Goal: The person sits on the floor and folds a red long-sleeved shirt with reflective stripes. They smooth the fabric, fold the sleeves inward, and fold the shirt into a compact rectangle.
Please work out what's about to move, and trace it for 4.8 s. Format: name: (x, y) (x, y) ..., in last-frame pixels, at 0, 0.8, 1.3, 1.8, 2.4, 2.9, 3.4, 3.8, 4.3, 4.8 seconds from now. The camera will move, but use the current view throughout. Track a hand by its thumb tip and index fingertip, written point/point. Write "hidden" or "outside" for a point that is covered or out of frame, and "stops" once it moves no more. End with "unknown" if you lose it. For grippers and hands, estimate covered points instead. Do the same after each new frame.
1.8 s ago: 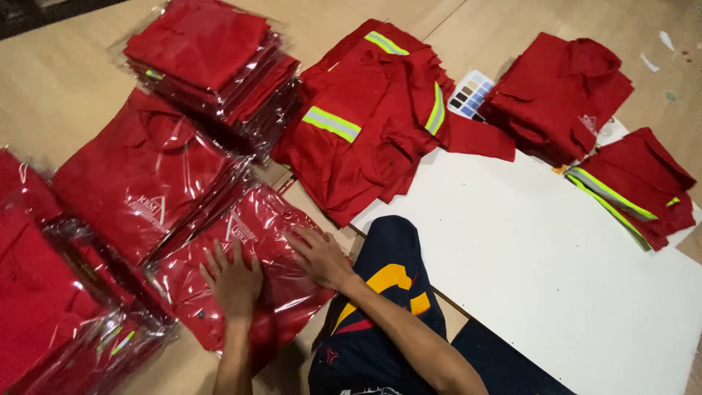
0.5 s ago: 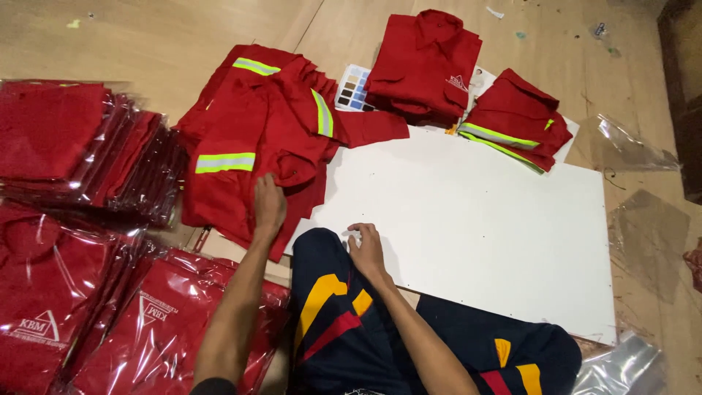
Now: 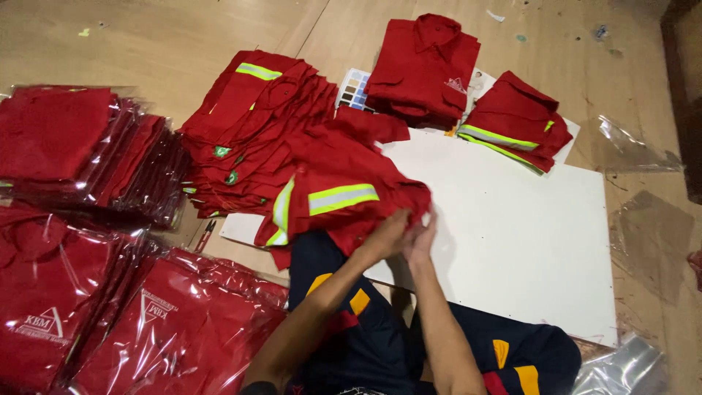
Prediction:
red long-sleeved shirt with reflective stripes: (342, 187) (471, 233) (494, 214) (468, 244) (465, 250) (471, 243) (446, 230) (441, 230) (427, 224) (422, 221)
left hand: (411, 229)/(413, 210) (364, 242)/(365, 226) (371, 178)/(376, 179) (378, 226)/(367, 225) (400, 232)/(379, 244) (411, 215)/(405, 214) (363, 215)/(341, 180) (391, 281)/(384, 234) (344, 208)/(342, 200) (470, 275)/(474, 270)
right hand: (435, 205)/(415, 200) (501, 269)/(523, 276) (604, 258)/(639, 251) (543, 284)/(563, 280) (503, 258)/(519, 258) (518, 255)/(541, 250) (509, 255)/(537, 257) (510, 265)/(519, 266) (485, 269)/(489, 273) (485, 276)/(479, 275)

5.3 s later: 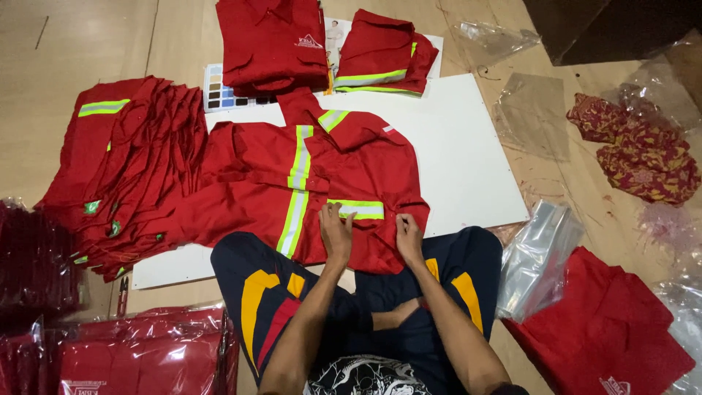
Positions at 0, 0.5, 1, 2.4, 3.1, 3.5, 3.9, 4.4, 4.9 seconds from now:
left hand: (354, 213)/(341, 206) (324, 196)/(327, 192) (355, 226)/(362, 216) (361, 224)/(362, 220) (360, 222)/(361, 220) (351, 219)/(351, 217) (360, 226)/(362, 222) (394, 247)/(411, 231) (390, 251)/(400, 232)
right hand: (400, 213)/(396, 214) (403, 216)/(413, 210) (358, 229)/(357, 218) (361, 229)/(361, 222) (357, 227)/(365, 220) (370, 231)/(363, 223) (472, 200)/(502, 173) (430, 223)/(429, 219) (460, 209)/(456, 209)

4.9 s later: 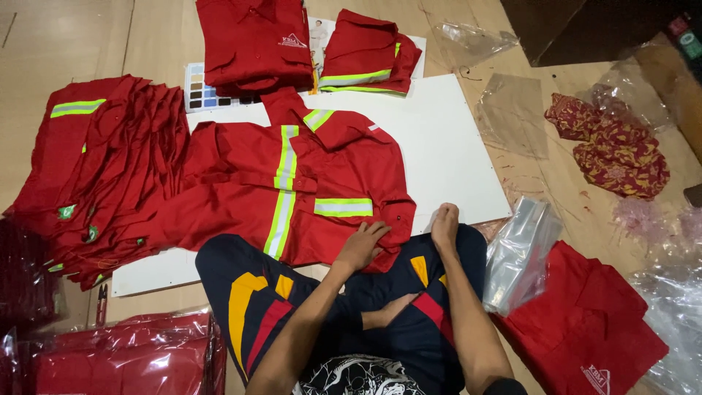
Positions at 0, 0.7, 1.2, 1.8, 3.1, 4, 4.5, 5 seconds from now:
left hand: (380, 249)/(389, 229) (379, 249)/(387, 229) (377, 247)/(388, 228) (348, 221)/(347, 207) (370, 225)/(370, 220) (367, 221)/(371, 218) (327, 208)/(299, 188) (318, 204)/(312, 190)
right hand: (447, 205)/(442, 206) (436, 206)/(434, 208) (451, 198)/(461, 193) (386, 217)/(386, 209) (373, 216)/(375, 215) (382, 214)/(379, 214) (366, 242)/(380, 227) (404, 204)/(415, 179)

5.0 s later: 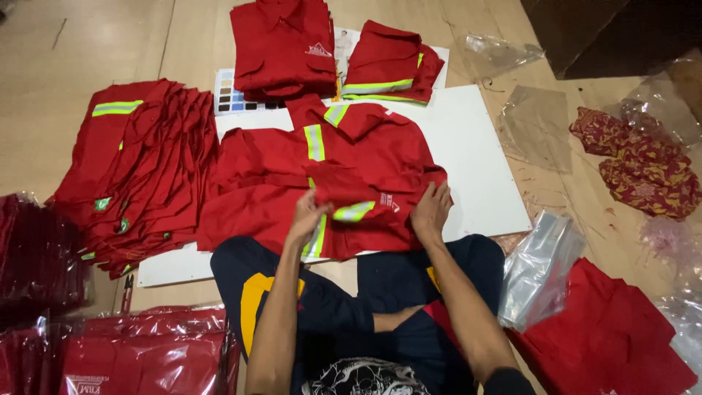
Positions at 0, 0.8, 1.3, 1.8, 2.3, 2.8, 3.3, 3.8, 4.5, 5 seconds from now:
red long-sleeved shirt with reflective stripes: (327, 184) (328, 192) (328, 188) (330, 181) (327, 182) (325, 184) (338, 178) (291, 167) (327, 110) (347, 172)
left hand: (334, 206)/(329, 192) (349, 268)/(353, 263) (358, 271)/(356, 242) (365, 209)/(366, 199) (285, 160)/(284, 156) (372, 248)/(374, 211) (385, 227)/(397, 206) (262, 199)/(260, 199) (250, 98)/(233, 90) (298, 223)/(289, 235)
right hand: (419, 210)/(431, 185) (360, 228)/(369, 212) (395, 195)/(395, 194) (363, 215)/(369, 204) (426, 209)/(442, 199) (423, 197)/(436, 195) (423, 131)/(441, 113) (350, 223)/(355, 196) (441, 128)/(447, 107) (426, 232)/(424, 215)

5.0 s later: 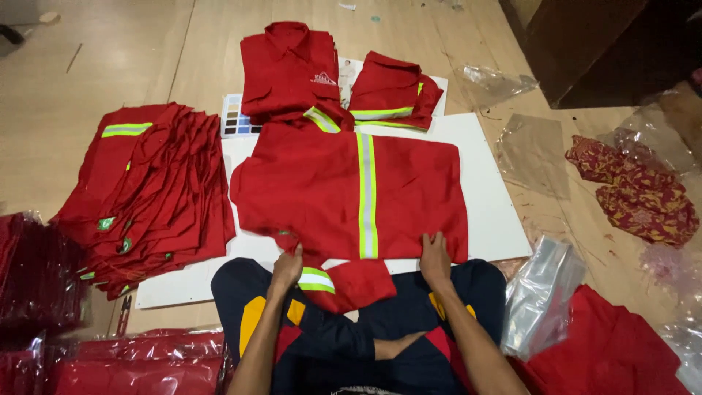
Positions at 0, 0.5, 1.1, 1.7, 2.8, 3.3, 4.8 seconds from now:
red long-sleeved shirt with reflective stripes: (349, 195) (350, 200) (345, 170) (352, 217) (352, 212) (349, 211) (350, 205)
left hand: (300, 245)/(290, 257) (270, 258)/(255, 271) (234, 177)/(236, 177) (286, 272)/(259, 269) (301, 245)/(289, 252) (240, 207)/(242, 217) (318, 156)/(328, 133)
right hand: (427, 256)/(424, 239) (454, 234)/(466, 219) (495, 162)/(497, 148) (490, 253)/(482, 229) (420, 242)/(438, 221) (421, 242)/(439, 220) (418, 168)/(405, 145)

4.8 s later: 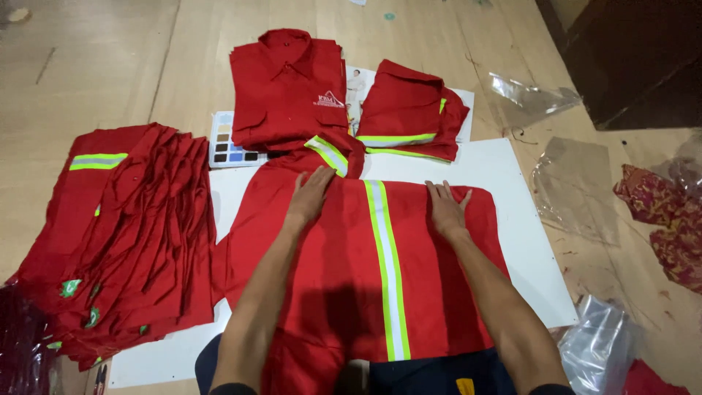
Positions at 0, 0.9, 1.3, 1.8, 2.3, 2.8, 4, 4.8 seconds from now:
red long-sleeved shirt with reflective stripes: (360, 258) (363, 282) (363, 282) (363, 282) (364, 273) (368, 273) (365, 275) (373, 276)
left hand: (322, 197)/(334, 169) (357, 261)/(364, 266) (379, 326)/(387, 318) (376, 269)/(386, 252) (376, 231)/(394, 217) (386, 240)/(387, 242) (380, 256)/(382, 254) (379, 254)/(386, 233)
right hand: (442, 212)/(427, 183) (400, 284)/(396, 269) (382, 317)/(378, 305) (438, 278)/(447, 275) (463, 226)/(462, 213) (404, 236)/(403, 236) (426, 250)/(435, 264) (466, 261)/(481, 248)

